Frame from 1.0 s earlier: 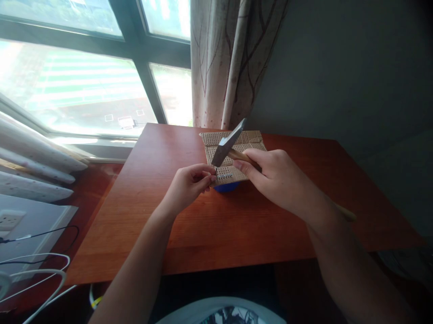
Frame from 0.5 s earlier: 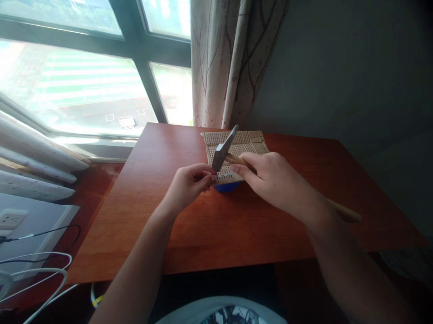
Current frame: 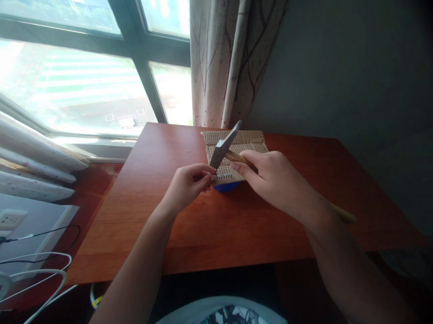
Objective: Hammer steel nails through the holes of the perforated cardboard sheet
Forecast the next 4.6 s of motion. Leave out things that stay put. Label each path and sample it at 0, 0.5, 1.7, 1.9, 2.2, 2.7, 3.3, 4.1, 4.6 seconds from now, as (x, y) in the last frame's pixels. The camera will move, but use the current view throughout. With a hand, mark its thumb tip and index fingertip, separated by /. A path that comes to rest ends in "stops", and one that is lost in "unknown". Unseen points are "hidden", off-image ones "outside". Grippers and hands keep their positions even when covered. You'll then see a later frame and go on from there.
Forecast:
hammer with wooden handle: (261, 169) (261, 173) (262, 171) (263, 174) (263, 174) (262, 175) (267, 177) (264, 178) (262, 174)

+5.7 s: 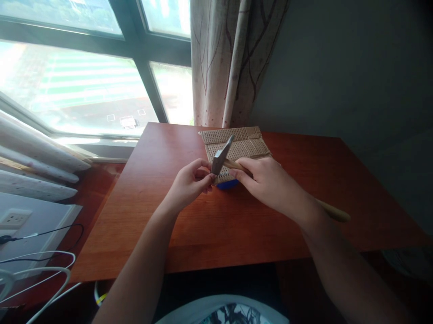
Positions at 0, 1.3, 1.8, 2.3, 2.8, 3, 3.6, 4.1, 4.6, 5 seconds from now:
hammer with wooden handle: (260, 177) (304, 186) (286, 187) (277, 188) (274, 186) stops
perforated cardboard sheet: (237, 152) (239, 154) (239, 153) (239, 153) (239, 152) (239, 152) (239, 153) (239, 153) (244, 154) (298, 144)
blue plastic box: (228, 184) (228, 184) (228, 184) (228, 184) (228, 184) (228, 184) (228, 184) (228, 184) (232, 184) (282, 176)
left hand: (220, 176)/(213, 174) (211, 168)/(201, 170) (210, 168)/(201, 169) (211, 168)/(202, 169) (211, 169)/(202, 169) (212, 169)/(203, 170) (211, 167)/(202, 169) (212, 163)/(211, 159) (217, 164)/(216, 156) (266, 157)/(264, 146)
right hand: (232, 172)/(242, 182) (292, 165)/(297, 158) (275, 166)/(278, 162) (267, 165)/(265, 162) (264, 164)/(262, 168) (264, 164)/(263, 167) (283, 155)/(279, 155) (278, 171)/(267, 173) (250, 173)/(240, 171) (302, 167)/(292, 168)

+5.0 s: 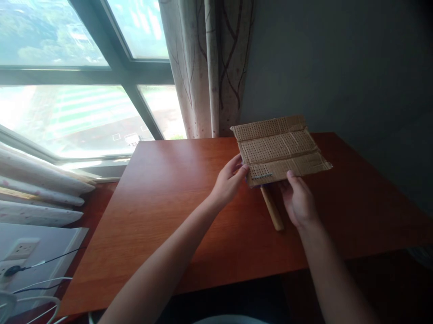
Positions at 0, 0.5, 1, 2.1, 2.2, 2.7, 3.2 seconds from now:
perforated cardboard sheet: (279, 150) (292, 151) stops
blue plastic box: (269, 184) (276, 176) (272, 174) stops
left hand: (250, 166)/(250, 154) (270, 163)/(269, 156) (246, 170)/(247, 166) (218, 187)/(220, 185) stops
right hand: (290, 172)/(281, 173) (301, 167)/(297, 168) (321, 187)/(310, 188) (214, 179)/(214, 186) stops

